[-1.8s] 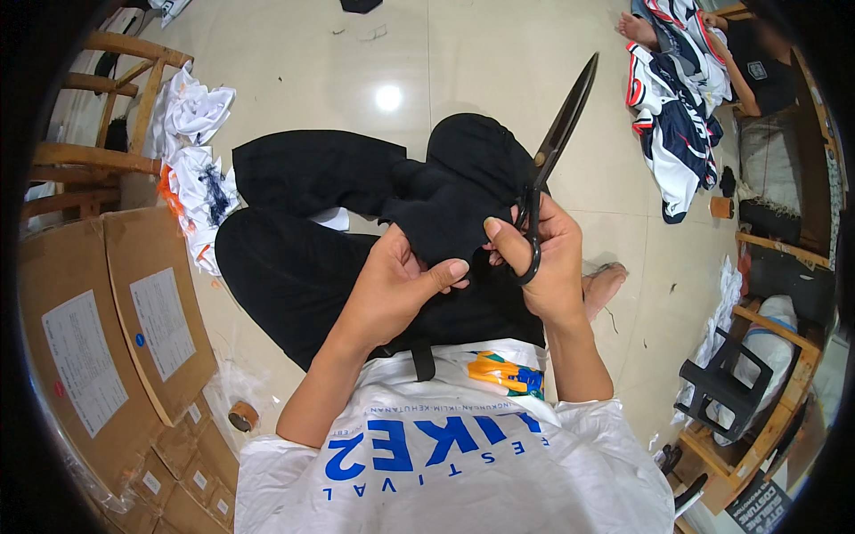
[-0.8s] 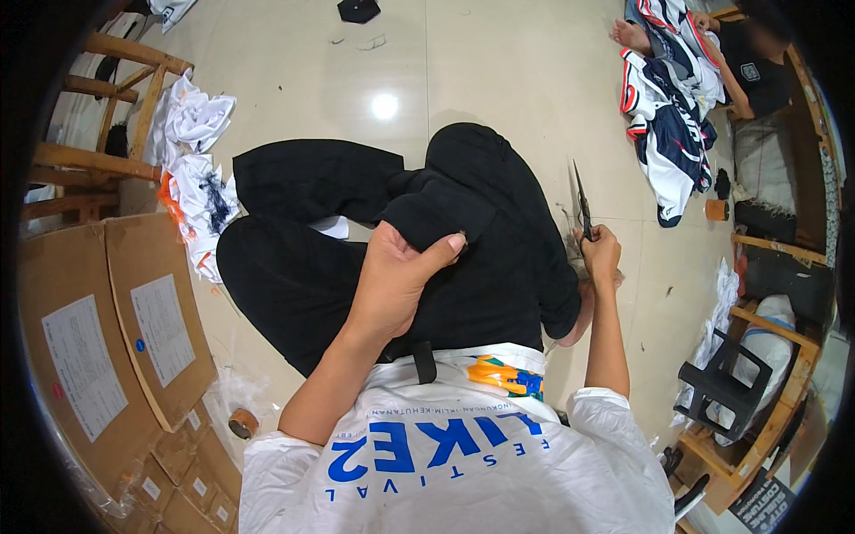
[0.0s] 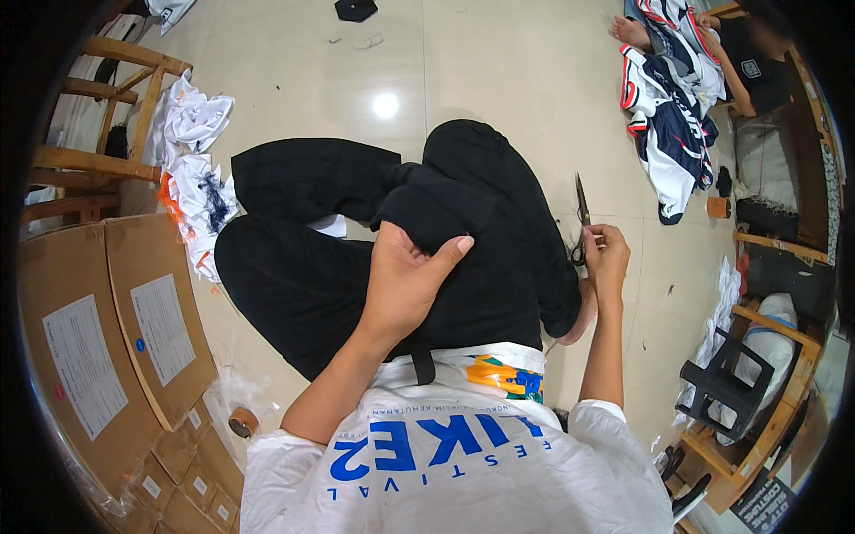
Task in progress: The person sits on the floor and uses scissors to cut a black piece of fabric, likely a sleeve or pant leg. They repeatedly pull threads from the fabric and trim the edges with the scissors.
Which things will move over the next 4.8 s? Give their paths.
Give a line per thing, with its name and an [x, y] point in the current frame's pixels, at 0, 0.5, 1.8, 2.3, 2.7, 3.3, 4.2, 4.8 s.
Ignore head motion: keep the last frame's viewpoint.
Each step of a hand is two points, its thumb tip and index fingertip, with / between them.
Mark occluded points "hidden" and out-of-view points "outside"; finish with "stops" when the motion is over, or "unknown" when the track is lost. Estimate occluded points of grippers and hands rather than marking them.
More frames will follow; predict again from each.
left hand: [468, 240]/[444, 207] [468, 259]/[448, 214] [469, 261]/[447, 211] [476, 266]/[458, 222] [460, 238]/[446, 207] [447, 239]/[431, 204] [457, 257]/[439, 207] [457, 255]/[440, 207]
right hand: [585, 232]/[590, 232] [467, 246]/[479, 257] [471, 248]/[484, 252] [487, 260]/[477, 250] [477, 258]/[467, 244] [478, 256]/[480, 267] [498, 203]/[495, 222] [460, 239]/[468, 205]

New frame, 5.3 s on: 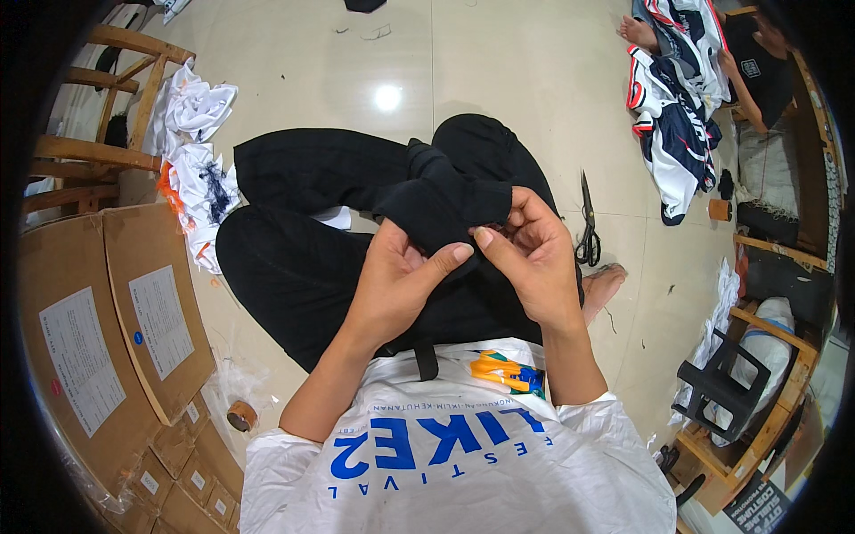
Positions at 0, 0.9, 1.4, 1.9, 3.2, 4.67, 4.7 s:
long black fabric piece: [385, 180] [382, 180] [384, 179] [370, 177] [370, 194] [368, 223] [371, 221]
left hand: [467, 250]/[448, 195] [439, 212]/[447, 198] [413, 204]/[435, 200] [374, 186]/[393, 179] [376, 209]/[384, 212] [229, 202]/[251, 180] [235, 201]/[260, 180]
right hand: [474, 234]/[482, 205] [476, 245]/[486, 202] [499, 269]/[495, 216] [528, 218]/[546, 204] [580, 290]/[610, 291] [552, 232]/[556, 232] [548, 232]/[548, 229]

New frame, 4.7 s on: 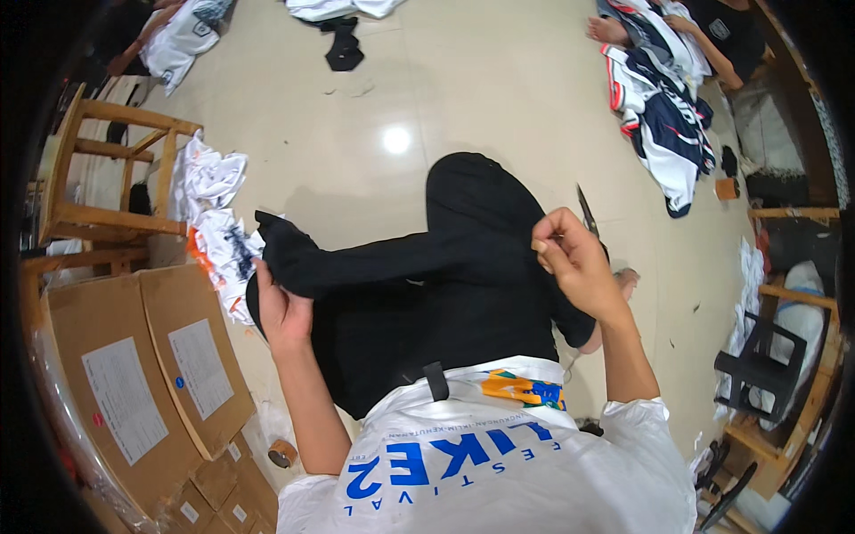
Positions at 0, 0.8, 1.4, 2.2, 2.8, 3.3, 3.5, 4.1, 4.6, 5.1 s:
long black fabric piece: [377, 260] [371, 247] [406, 253] [383, 247] [391, 246] [343, 253] [310, 257] [303, 238] [330, 255] [298, 167]
left hand: [258, 254]/[279, 234] [226, 268]/[235, 260] [261, 268]/[265, 257] [237, 278]/[250, 257] [248, 262]/[267, 245] [201, 278]/[204, 274] [207, 281]/[213, 273] [326, 281]/[306, 225] [326, 292]/[324, 250] [394, 240]/[372, 214]
right hand: [539, 245]/[538, 242] [514, 230]/[538, 257] [564, 201]/[596, 229] [578, 197]/[605, 226] [598, 201]/[627, 232] [633, 194]/[657, 218] [608, 214]/[634, 227] [346, 267]/[336, 220] [338, 241]/[378, 257] [275, 129]/[259, 161]

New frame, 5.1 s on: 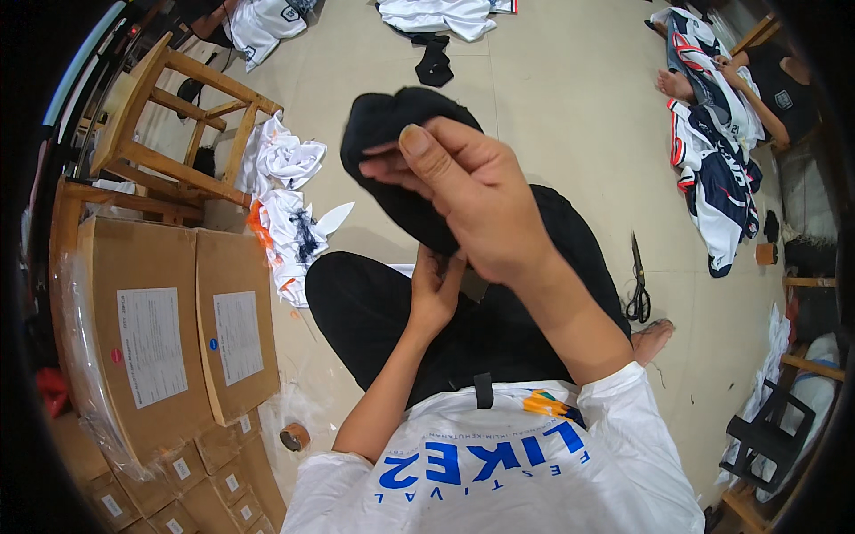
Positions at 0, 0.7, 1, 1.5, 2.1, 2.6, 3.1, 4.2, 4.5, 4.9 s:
long black fabric piece: [401, 174] [435, 233] [434, 251] [438, 231] [446, 231] [447, 233] [445, 229] stops
left hand: [467, 260]/[450, 231] [359, 201]/[406, 184] [363, 221]/[396, 210] [437, 250]/[439, 233] [450, 288]/[435, 240] [439, 250]/[455, 241] [458, 257]/[464, 238] [449, 254]/[455, 246] [445, 252]/[453, 240] [433, 247]/[449, 238]
right hand: [412, 136]/[385, 159] [450, 268]/[441, 279] [476, 237]/[473, 237] [493, 241]/[479, 282] [486, 231]/[491, 234] [488, 231]/[481, 232] [479, 264]/[488, 238] [478, 259]/[477, 260] [479, 265]/[478, 271] [480, 268]/[475, 272]

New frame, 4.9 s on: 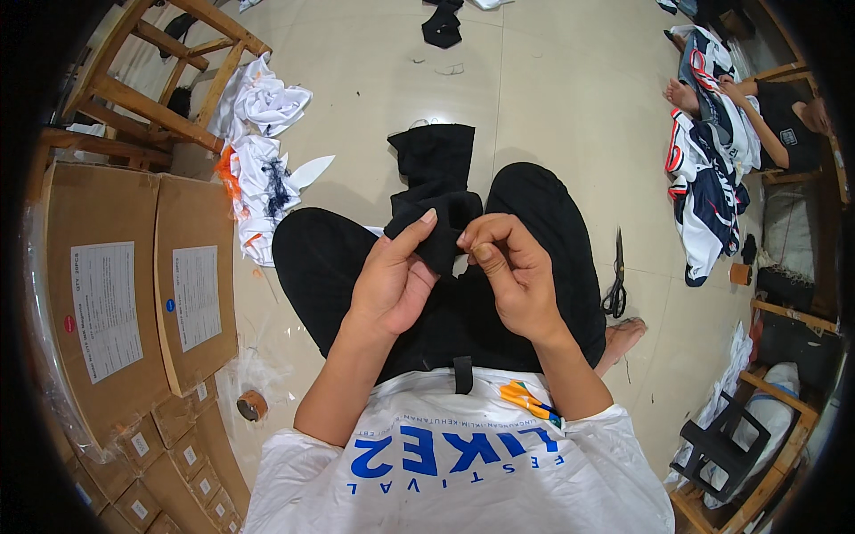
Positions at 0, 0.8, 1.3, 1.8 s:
left hand: [428, 213]/[444, 206] [401, 210]/[419, 207] [443, 225]/[448, 204] [473, 266]/[455, 219]
right hand: [479, 244]/[473, 247] [518, 291]/[517, 298] [555, 258]/[565, 240] [488, 242]/[472, 251]

